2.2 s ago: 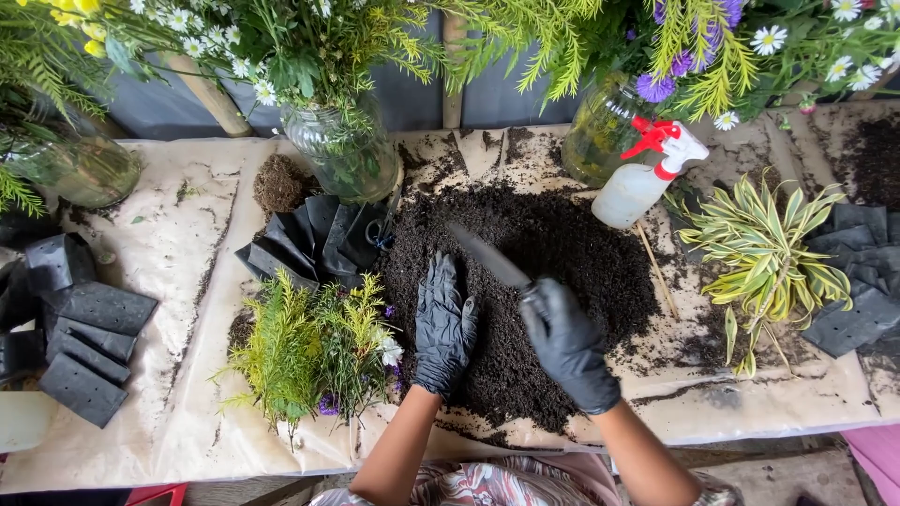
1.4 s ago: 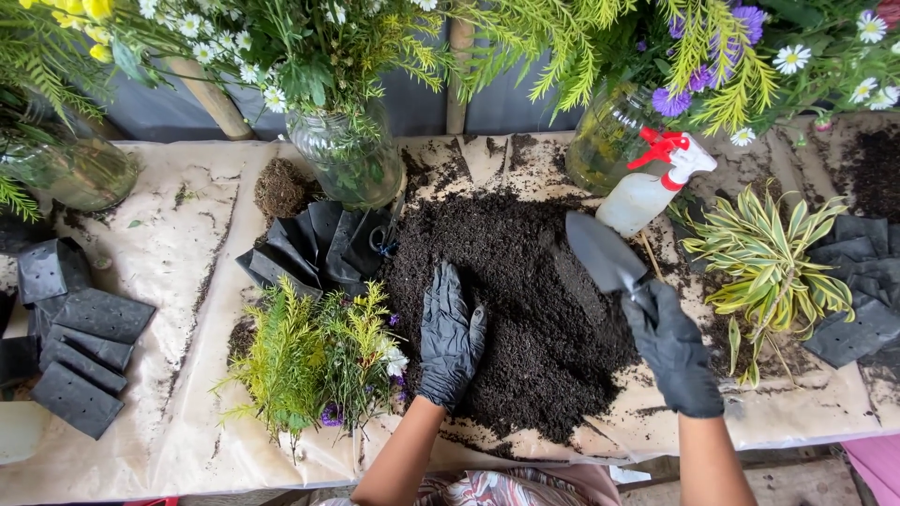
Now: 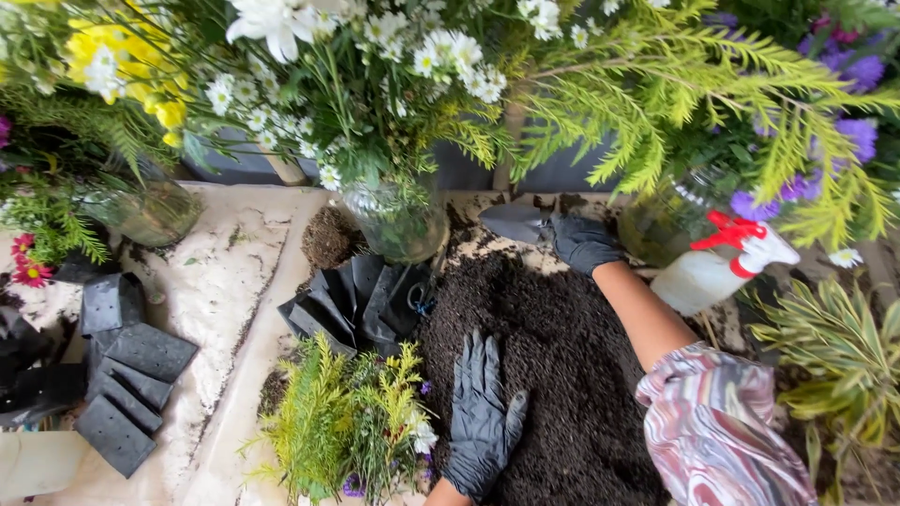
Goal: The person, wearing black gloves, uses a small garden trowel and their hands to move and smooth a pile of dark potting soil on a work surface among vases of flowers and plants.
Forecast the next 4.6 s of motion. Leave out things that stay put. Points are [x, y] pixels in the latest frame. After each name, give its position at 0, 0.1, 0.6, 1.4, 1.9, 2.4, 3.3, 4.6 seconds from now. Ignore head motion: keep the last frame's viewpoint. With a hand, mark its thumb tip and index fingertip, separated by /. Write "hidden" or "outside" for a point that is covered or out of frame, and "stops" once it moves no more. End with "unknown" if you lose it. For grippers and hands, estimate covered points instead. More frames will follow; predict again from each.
small black garden trowel: [520, 222] [497, 231] [528, 286] [484, 263] [559, 325] [590, 362] [636, 375] [665, 477]
pile of dark potting soil: [548, 379] [548, 379] [561, 395] [547, 382] [560, 386] [567, 397] [560, 383] [560, 391]
right hand: [540, 230]/[559, 239] [513, 234]/[538, 249] [549, 295]/[546, 278] [506, 261]/[508, 243] [633, 304]/[601, 303] [615, 376]/[625, 364] [624, 381]/[640, 365] [666, 444]/[660, 456]

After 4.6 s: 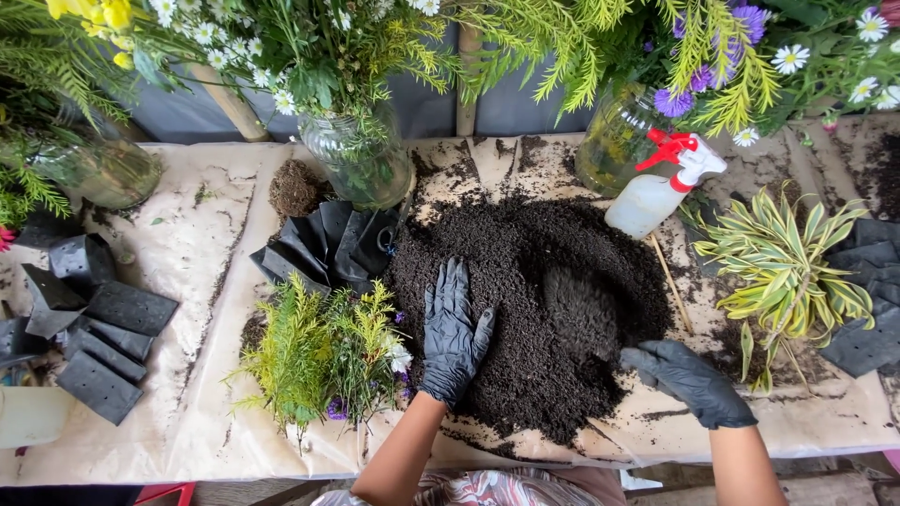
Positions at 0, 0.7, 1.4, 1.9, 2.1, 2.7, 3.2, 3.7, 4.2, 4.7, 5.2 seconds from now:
small black garden trowel: [616, 357] [502, 284] [509, 315] [591, 261] stops
right hand: [626, 354]/[622, 366] [516, 343]/[521, 306] [561, 358]/[563, 323] [635, 283]/[648, 264] [659, 347]/[662, 342] [665, 281]/[661, 272] [524, 249]/[513, 229] [521, 236]/[504, 206] [509, 234]/[499, 221] [514, 237]/[498, 232] [483, 287]/[473, 266]

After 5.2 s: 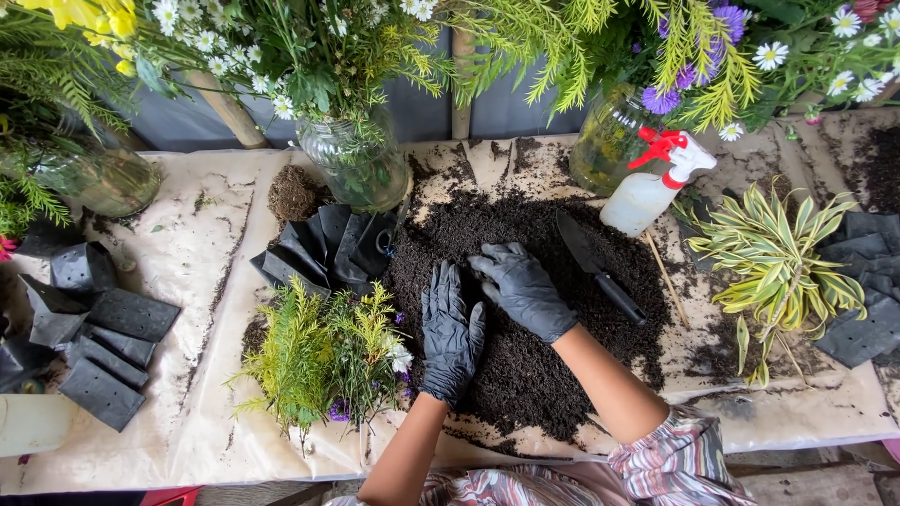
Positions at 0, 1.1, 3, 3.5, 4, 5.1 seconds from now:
small black garden trowel: [588, 257] [588, 257] [691, 347] [598, 372] [570, 250] [519, 332]
left hand: [481, 304]/[456, 268] [479, 305]/[455, 267] [483, 311]/[458, 272] [485, 310]/[460, 271] [482, 314]/[453, 270] [463, 321]/[433, 276]
right hand: [482, 285]/[472, 264] [527, 272]/[505, 248] [713, 389]/[703, 387] [601, 379]/[589, 385] [605, 292]/[591, 288] [591, 376]/[587, 384]

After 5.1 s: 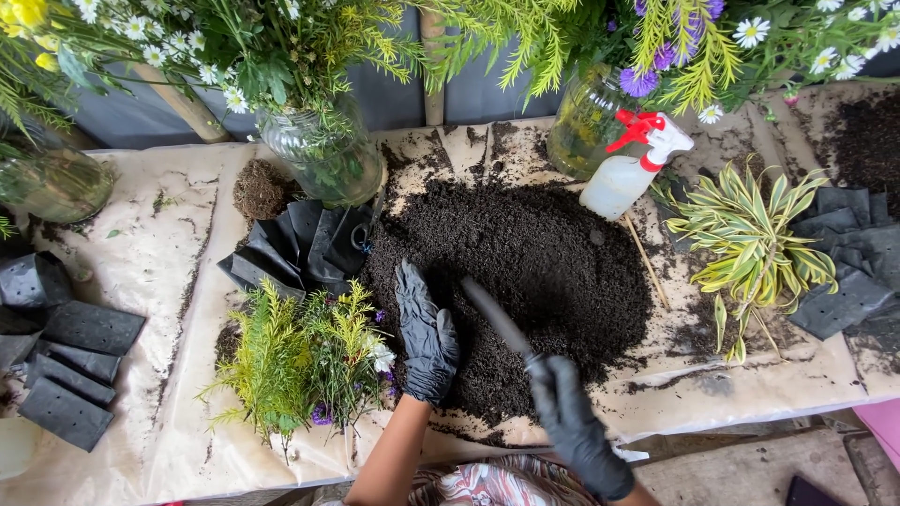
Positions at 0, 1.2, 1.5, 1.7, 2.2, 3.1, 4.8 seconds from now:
small black garden trowel: [499, 319] [519, 305] [519, 305] [519, 305] [519, 305] [515, 306] [442, 208]
right hand: [572, 359]/[569, 367] [623, 239]/[619, 218] [623, 237]/[621, 227] [587, 231]/[590, 214] [514, 207]/[508, 196] [549, 338]/[553, 333] [509, 172]/[485, 194]

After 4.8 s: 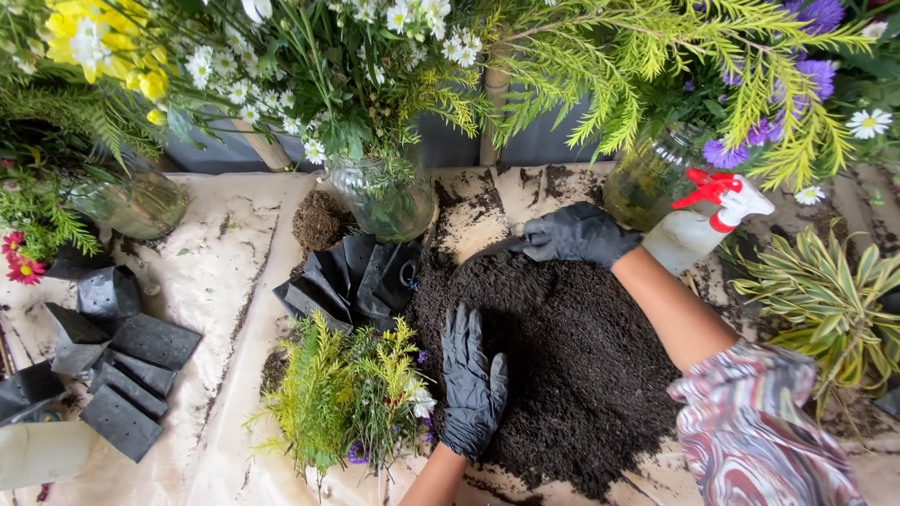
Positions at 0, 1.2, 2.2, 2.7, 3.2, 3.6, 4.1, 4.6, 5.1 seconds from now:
small black garden trowel: [495, 250] [614, 285] stops
left hand: [498, 352]/[476, 311] [481, 343]/[488, 307] [505, 321]/[514, 285] [499, 319]/[497, 283] [502, 315]/[498, 281] [494, 317]/[487, 280] [491, 325]/[470, 280] [480, 325]/[457, 289] [479, 327]/[472, 287]
right hand: [567, 219]/[540, 238] [545, 365]/[537, 341] [542, 391]/[548, 350] [536, 325]/[528, 291] [548, 317]/[542, 301] [513, 341]/[502, 290] [539, 302]/[525, 269] [486, 318]/[477, 301] [523, 309]/[513, 281]

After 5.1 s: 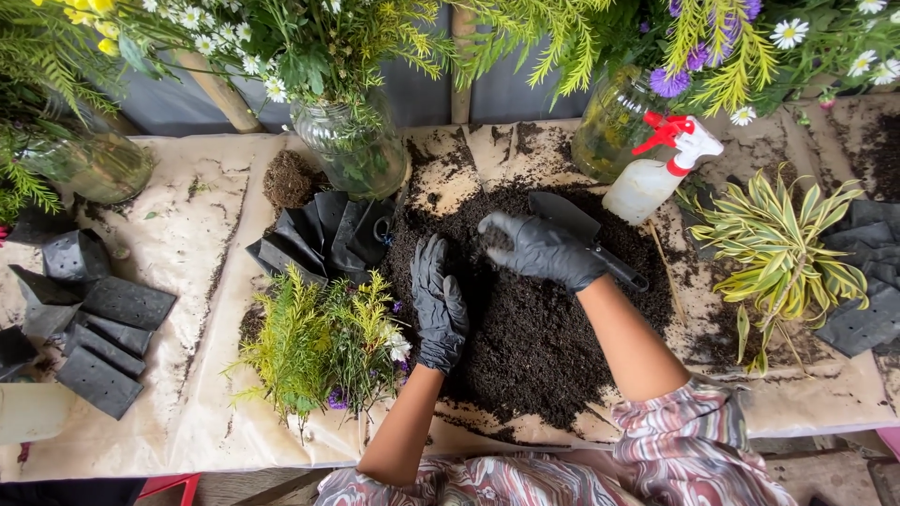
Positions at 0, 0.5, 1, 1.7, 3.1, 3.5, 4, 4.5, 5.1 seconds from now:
small black garden trowel: [574, 225] [574, 225] [574, 225] [574, 225] [574, 225] [574, 225] [576, 229] [579, 232] [667, 314]
left hand: [450, 278]/[443, 240] [453, 273]/[448, 241] [477, 271]/[462, 242] [463, 271]/[455, 235] [469, 269]/[463, 239] [513, 277]/[474, 235] [492, 262]/[493, 221] [498, 274]/[471, 239] [497, 279]/[472, 245]
right hand: [491, 258]/[482, 232] [509, 245]/[490, 220] [516, 314]/[502, 279] [522, 248]/[497, 218] [526, 341]/[504, 265] [528, 306]/[511, 267] [520, 231]/[523, 226] [591, 266]/[612, 259] [649, 352]/[655, 362]

